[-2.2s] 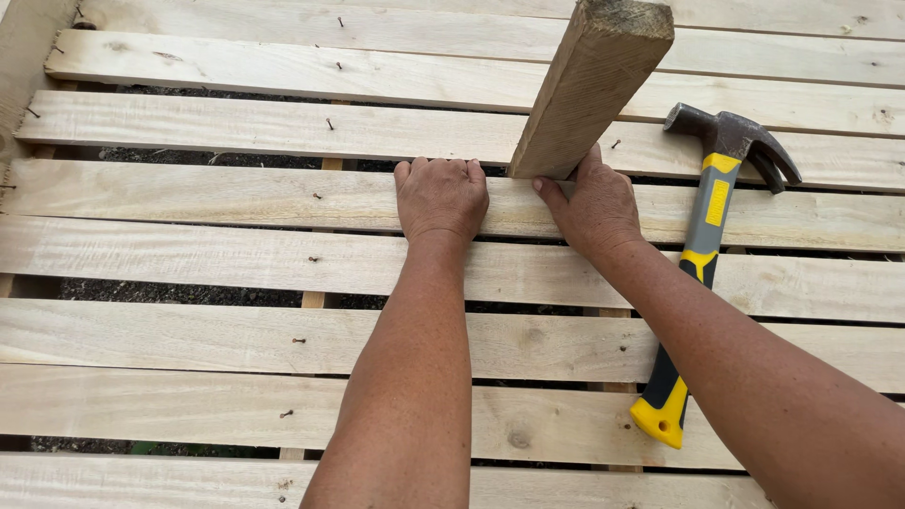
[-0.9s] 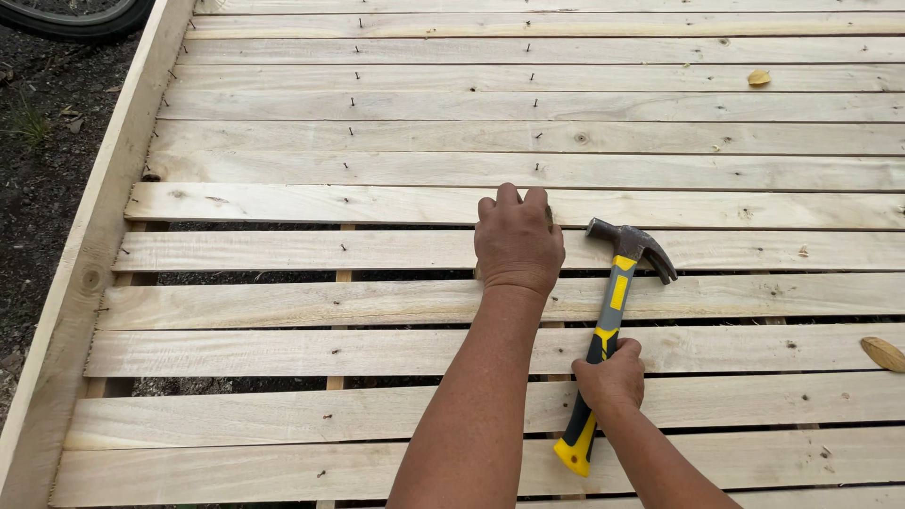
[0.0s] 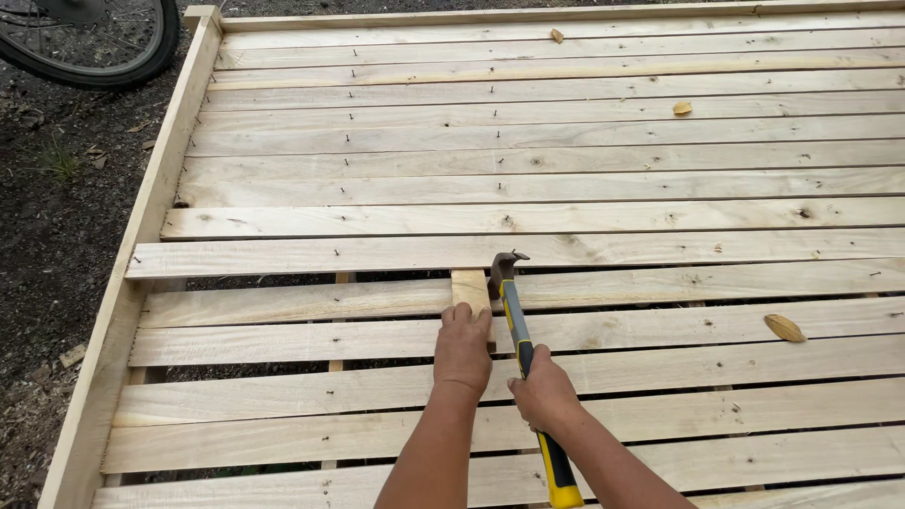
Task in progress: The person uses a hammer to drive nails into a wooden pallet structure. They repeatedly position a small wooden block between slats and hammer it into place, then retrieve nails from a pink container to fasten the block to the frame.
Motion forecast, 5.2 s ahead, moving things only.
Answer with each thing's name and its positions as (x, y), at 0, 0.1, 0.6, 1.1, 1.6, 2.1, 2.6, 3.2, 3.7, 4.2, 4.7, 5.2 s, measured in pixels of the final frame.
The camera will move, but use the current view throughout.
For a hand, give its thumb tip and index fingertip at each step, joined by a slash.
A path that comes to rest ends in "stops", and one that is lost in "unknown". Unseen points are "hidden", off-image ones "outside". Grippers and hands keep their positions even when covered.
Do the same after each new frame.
claw hammer with yellow, grey and black handle: (523, 346) (522, 347) (476, 361) (426, 394) (399, 434) (393, 457) (400, 459) (392, 453) (384, 445) (387, 452) (390, 466) (391, 454)
wedge-shaped wooden block: (471, 300) (463, 295) (392, 317) (372, 376) (292, 397) (342, 401) (340, 407) (338, 416) (318, 420) (298, 423) (307, 443) (289, 452)
left hand: (483, 337)/(493, 305) (459, 334)/(475, 300) (383, 322)/(377, 327) (363, 402)/(389, 378) (270, 413)/(290, 398) (333, 415)/(329, 409) (329, 423)/(327, 417) (328, 427)/(326, 424) (330, 445)/(335, 433) (351, 453)/(352, 443) (323, 492)/(333, 483) outside/(296, 486)
right hand: (513, 379)/(531, 365) (508, 375)/(532, 359) (472, 391)/(486, 374) (453, 432)/(453, 403) (428, 454)/(435, 433) (431, 476)/(435, 456) (437, 483)/(442, 465) (429, 482)/(438, 463) (425, 480)/(434, 468) (427, 492)/(433, 489) (423, 499)/(436, 487) (431, 492)/(436, 483)

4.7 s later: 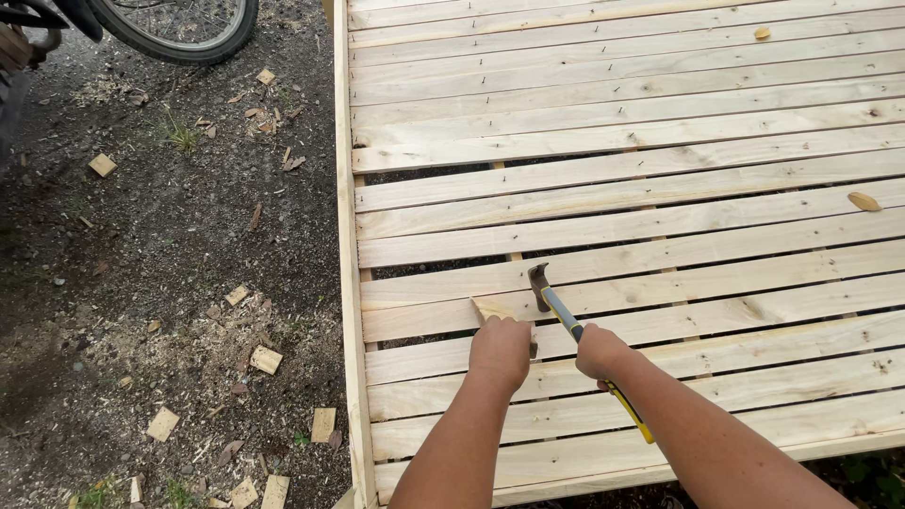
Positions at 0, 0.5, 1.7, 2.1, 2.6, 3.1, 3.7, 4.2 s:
claw hammer with yellow, grey and black handle: (570, 324) (569, 315) (582, 338) (551, 290) (537, 306) (549, 309) (548, 310) (554, 314)
wedge-shaped wooden block: (498, 317) (488, 322) (474, 280) (476, 270) (468, 275) (471, 281) stops
left hand: (519, 347)/(523, 342) (487, 365)/(499, 345) (456, 290)/(469, 271) (481, 275)/(449, 238) (477, 276)/(438, 231) (481, 294)/(435, 242) (491, 290)/(439, 237) (490, 290)/(441, 241)
right hand: (585, 354)/(589, 348) (592, 348)/(590, 345) (588, 366)/(598, 360) (544, 323)/(567, 325) (536, 342)/(556, 341) (555, 350)/(579, 347) (562, 350)/(587, 349) (569, 352)/(590, 350)

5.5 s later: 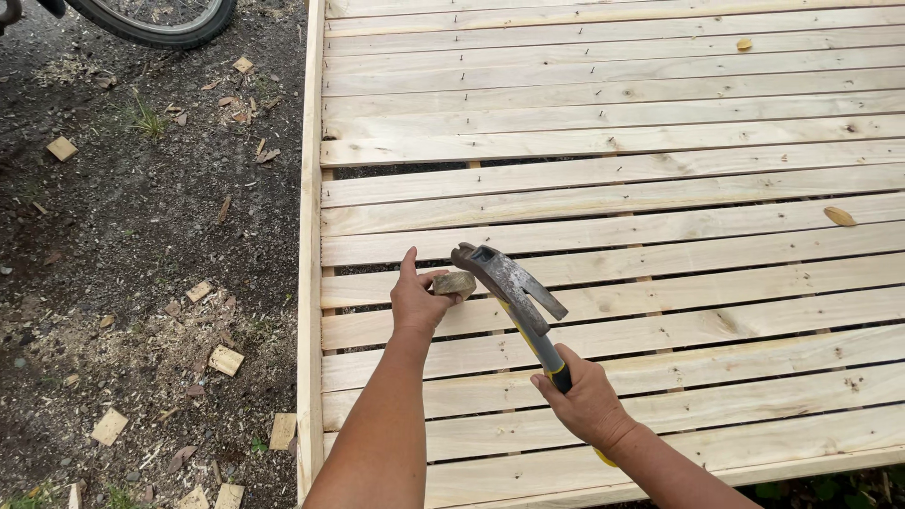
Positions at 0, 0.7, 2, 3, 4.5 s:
claw hammer with yellow, grey and black handle: (534, 332) (520, 345) (521, 344) (567, 382) (559, 375)
left hand: (463, 300)/(414, 250) (462, 303)/(415, 249) (459, 303)/(414, 254) (460, 301)/(450, 270) (453, 298)/(446, 271)
right hand: (532, 376)/(550, 375) (530, 384)/(548, 383) (528, 387)/(542, 382) (557, 433)/(571, 440) (557, 420)/(573, 432)

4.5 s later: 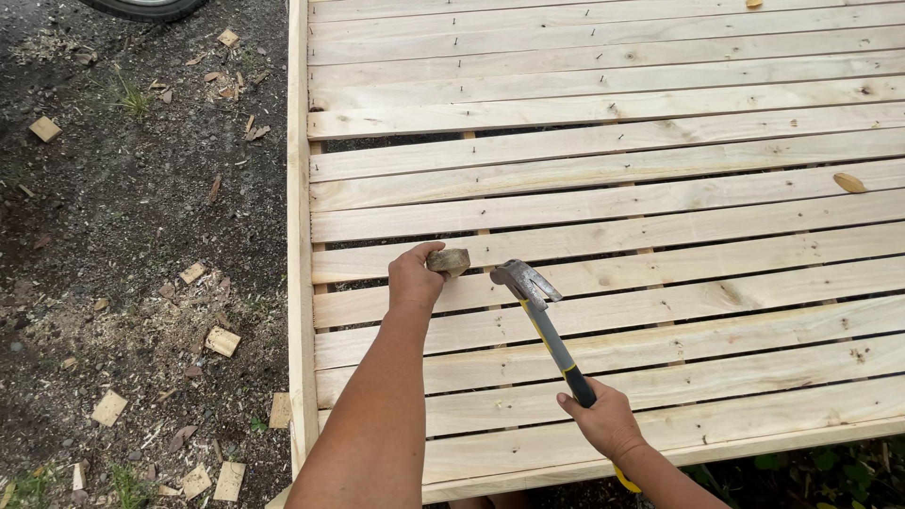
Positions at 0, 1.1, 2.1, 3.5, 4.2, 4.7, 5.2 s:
claw hammer with yellow, grey and black handle: (557, 351) (558, 319) (562, 312) (540, 314) (530, 306) (523, 315) (522, 308)
wedge-shaped wooden block: (448, 262) (452, 263) (453, 261) (470, 274) (429, 286) (440, 309) (445, 319)
left hand: (449, 275)/(442, 247) (452, 278)/(447, 250) (454, 276)/(447, 248) (457, 281)/(454, 277) (408, 299)/(422, 283) (454, 364)/(433, 330) (459, 372)/(433, 329)
right hand: (556, 396)/(571, 407) (540, 359)/(555, 370) (546, 350)/(562, 365) (574, 360)/(586, 362) (575, 340)/(580, 340) (561, 342)/(561, 340) (569, 333)/(566, 332)

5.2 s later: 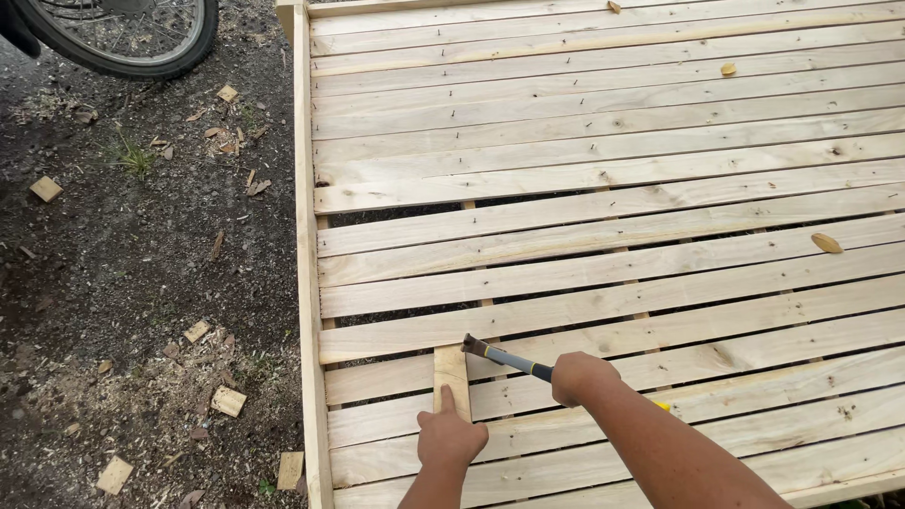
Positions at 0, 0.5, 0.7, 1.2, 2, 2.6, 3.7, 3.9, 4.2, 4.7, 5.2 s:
claw hammer with yellow, grey and black handle: (526, 366) (532, 362) (537, 368) (551, 383) (559, 386) (560, 387) (557, 381) (553, 378) (546, 381) (549, 374) (548, 370)
wedge-shaped wooden block: (451, 379) (444, 333) (443, 318) (435, 330) (433, 347) (435, 359) hidden hidden hidden hidden hidden
left hand: (467, 435)/(440, 388) (454, 345)/(444, 344) (451, 336)/(436, 334) (447, 376)/(432, 354) (440, 356)/(424, 353) (444, 370)/(429, 364) (457, 318)/(456, 340) (450, 320)/(449, 341) stops
right hand: (572, 392)/(569, 389) (578, 402)/(583, 400) (581, 409)/(586, 410) (584, 427)/(591, 419) (562, 428)/(579, 434) (562, 429)/(579, 435) (556, 423)/(570, 427) (552, 416)/(568, 425) (546, 413)/(561, 414) (548, 400)/(561, 405) (543, 403)/(561, 415)

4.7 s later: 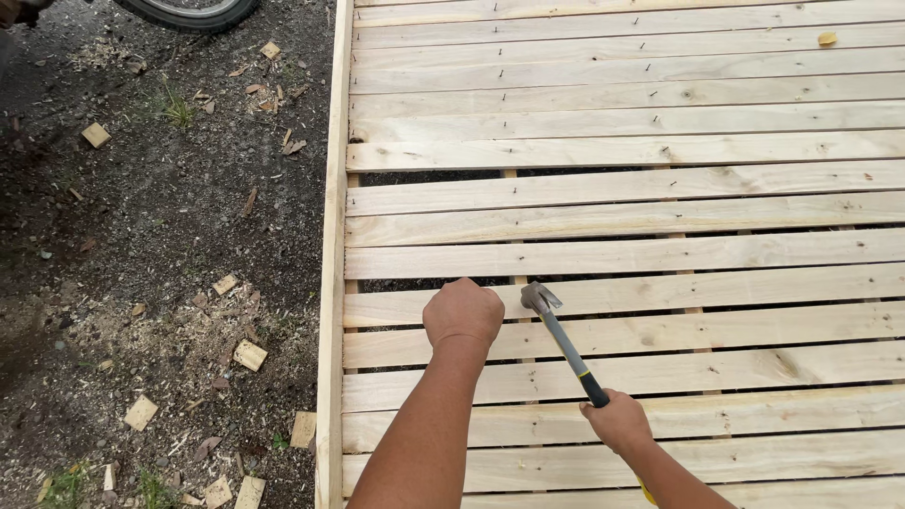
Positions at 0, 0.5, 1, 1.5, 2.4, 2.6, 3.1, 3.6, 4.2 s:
claw hammer with yellow, grey and black handle: (577, 365) (576, 361) (573, 351) (571, 354) (561, 343) (564, 332) (555, 307) (563, 307) (568, 306)
wedge-shaped wooden block: hidden hidden hidden hidden (462, 325) (461, 326) (471, 340) (461, 247) (450, 261)
left hand: (481, 296)/(479, 317) (475, 295)/(471, 317) (475, 295)/(471, 319) (474, 294)/(467, 315) (468, 323)/(441, 323) (463, 345)/(441, 335) (481, 345)/(471, 341) (461, 264)/(444, 267) (442, 294)/(436, 276)
right hand: (573, 392)/(586, 399) (568, 394)/(586, 410) (562, 384)/(577, 400) (563, 393)/(580, 408) (559, 365)/(577, 383) (559, 346)/(582, 368) (564, 325)/(590, 340) (574, 324)/(601, 339) (579, 324)/(604, 338)

